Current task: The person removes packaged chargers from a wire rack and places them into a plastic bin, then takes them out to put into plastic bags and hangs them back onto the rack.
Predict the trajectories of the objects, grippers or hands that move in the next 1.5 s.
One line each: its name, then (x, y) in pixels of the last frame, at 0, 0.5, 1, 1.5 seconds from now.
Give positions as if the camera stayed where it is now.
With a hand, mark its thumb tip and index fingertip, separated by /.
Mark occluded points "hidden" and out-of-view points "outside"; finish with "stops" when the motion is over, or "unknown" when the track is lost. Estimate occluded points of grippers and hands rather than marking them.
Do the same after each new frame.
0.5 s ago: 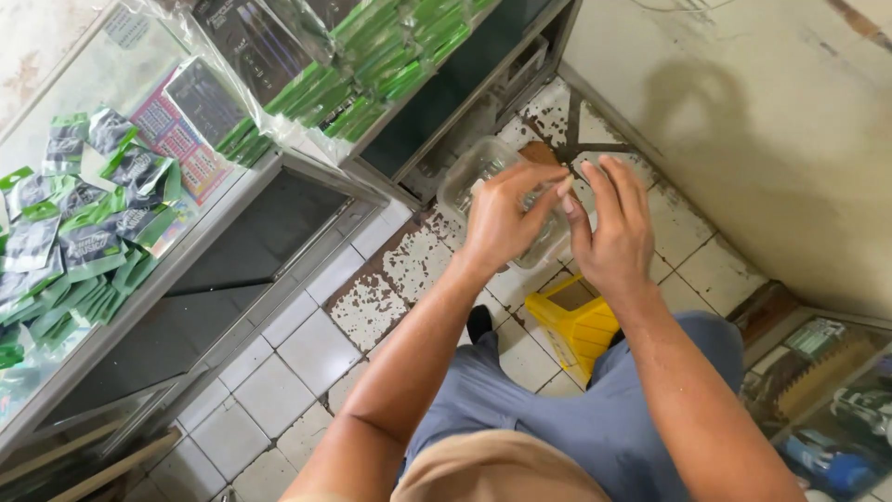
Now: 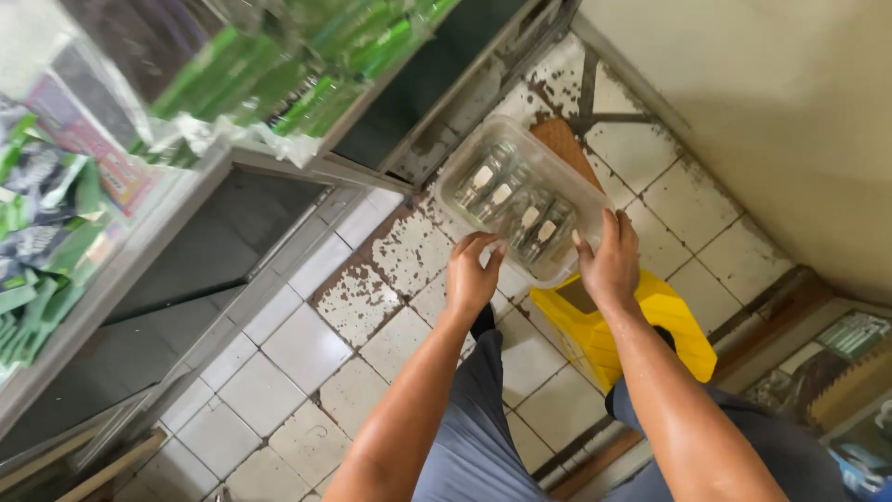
left hand: (504, 249)/(498, 236) (501, 237)/(497, 221) (490, 211)/(470, 179) (497, 215)/(470, 202)

